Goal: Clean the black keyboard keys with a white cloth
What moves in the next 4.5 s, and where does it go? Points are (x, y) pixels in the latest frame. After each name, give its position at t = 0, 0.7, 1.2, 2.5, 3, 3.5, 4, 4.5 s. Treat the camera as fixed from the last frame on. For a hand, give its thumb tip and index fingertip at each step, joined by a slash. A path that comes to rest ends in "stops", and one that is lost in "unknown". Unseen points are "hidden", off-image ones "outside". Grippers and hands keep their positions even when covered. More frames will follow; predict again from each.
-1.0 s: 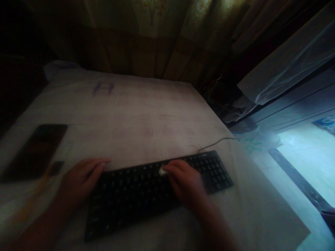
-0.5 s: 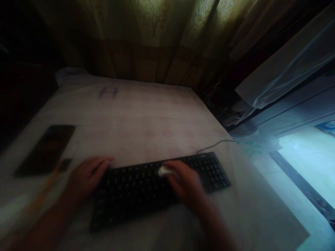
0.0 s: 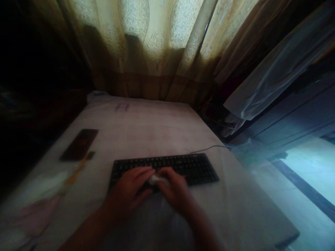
small white cloth: (156, 180) (165, 189) (170, 180) (183, 155) (187, 155) (199, 153) (193, 154) (208, 153)
left hand: (147, 186)/(152, 172) (153, 191)/(154, 188) (167, 187)/(167, 187) (171, 186)/(177, 183) (170, 187)/(176, 186) stops
right hand: (161, 182)/(157, 177) (167, 192)/(163, 184) (169, 186)/(166, 180) (187, 155)/(182, 154) (193, 155)/(187, 153) (203, 154)/(198, 152) (200, 155)/(195, 152) (211, 154)/(206, 152)

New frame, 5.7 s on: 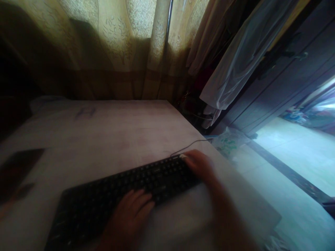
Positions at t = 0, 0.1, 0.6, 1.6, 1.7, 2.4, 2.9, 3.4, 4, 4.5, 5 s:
small white cloth: (183, 156) (180, 158) (180, 158) (171, 164) (171, 163) (167, 165) (163, 168) (156, 183) (143, 201) (143, 201) (151, 178)
left hand: (140, 211)/(153, 204) (140, 211)/(153, 204) (143, 212)/(154, 204) (143, 213)/(154, 204) (142, 213)/(154, 204) (143, 212)/(154, 204) (144, 212)/(154, 204) (143, 212)/(151, 193) (140, 206)/(143, 196) (135, 199)/(137, 199) (137, 202)/(139, 192)
right hand: (187, 158)/(182, 156) (185, 158)/(180, 157) (183, 160)/(179, 158) (175, 164)/(171, 164) (175, 164)/(171, 163) (171, 166)/(166, 164) (165, 169)/(163, 168) (152, 184)/(153, 180) (143, 194)/(144, 194) (141, 207)/(131, 198) (154, 180)/(149, 178)

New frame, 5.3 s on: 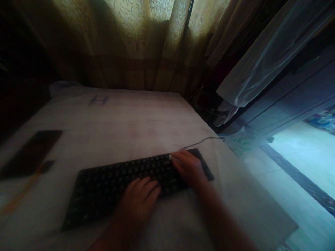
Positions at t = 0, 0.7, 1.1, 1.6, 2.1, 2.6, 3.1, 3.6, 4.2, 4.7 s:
small white cloth: (171, 157) (166, 162) (170, 161) (160, 164) (165, 163) (165, 156) (161, 164) (158, 162) (154, 165) (151, 165)
left hand: (153, 197)/(160, 189) (153, 198)/(160, 189) (153, 198)/(161, 188) (151, 198)/(160, 189) (124, 203)/(129, 186) (78, 182)/(88, 175) (84, 138)/(93, 140) (83, 136)/(88, 133) (81, 140)/(86, 131) (80, 140)/(86, 131)
right hand: (174, 157)/(170, 156) (170, 164)/(165, 162) (173, 162)/(168, 159) (163, 165)/(158, 162) (165, 164)/(161, 161) (163, 157)/(160, 154) (163, 164)/(160, 163) (161, 163)/(157, 162) (158, 167)/(154, 166) (154, 167)/(150, 166)

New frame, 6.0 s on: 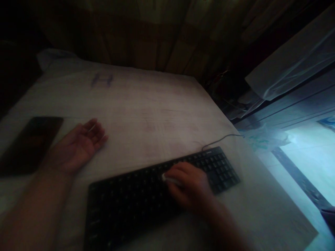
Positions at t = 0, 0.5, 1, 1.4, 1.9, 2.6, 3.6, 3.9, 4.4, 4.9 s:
small white cloth: (165, 178) (158, 175) (160, 181) (152, 177) (145, 181) (140, 184) (137, 187) (124, 193) (109, 196) (115, 194)
right hand: (171, 178)/(165, 177) (163, 176)/(157, 176) (164, 181)/(159, 181) (157, 180)/(150, 178) (150, 183)/(145, 181) (144, 188)/(139, 185) (142, 188)/(136, 187) (130, 193)/(124, 193) (113, 197)/(108, 197) (122, 194)/(115, 194)

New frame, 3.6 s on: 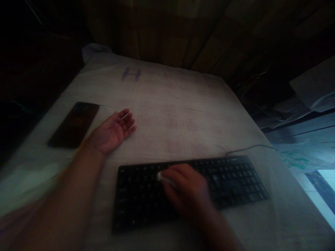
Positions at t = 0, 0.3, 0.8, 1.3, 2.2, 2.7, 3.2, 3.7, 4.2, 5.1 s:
small white cloth: (161, 176) (149, 180) (137, 179) (142, 178) (128, 183) (148, 179) (135, 173) (151, 172) (163, 171) (128, 186)
right hand: (166, 178)/(160, 177) (155, 181)/(149, 180) (141, 180)/(136, 180) (148, 180)/(142, 179) (134, 182)/(129, 183) (152, 179)/(147, 178) (137, 177)/(134, 176) (157, 173)/(150, 173) (169, 172)/(161, 171) (132, 186)/(128, 188)

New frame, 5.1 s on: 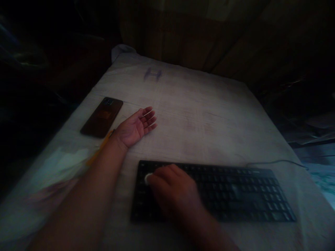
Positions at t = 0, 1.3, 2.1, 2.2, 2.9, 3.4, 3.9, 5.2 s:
small white cloth: (148, 179) (175, 180) (143, 179) (141, 178) (161, 179) (171, 179) (169, 179) (175, 180)
right hand: (153, 180)/(147, 181) (183, 181)/(175, 180) (149, 181)/(145, 185) (146, 179)/(143, 183) (169, 180)/(161, 181) (179, 180)/(171, 180) (178, 181)/(169, 179) (184, 182)/(175, 180)

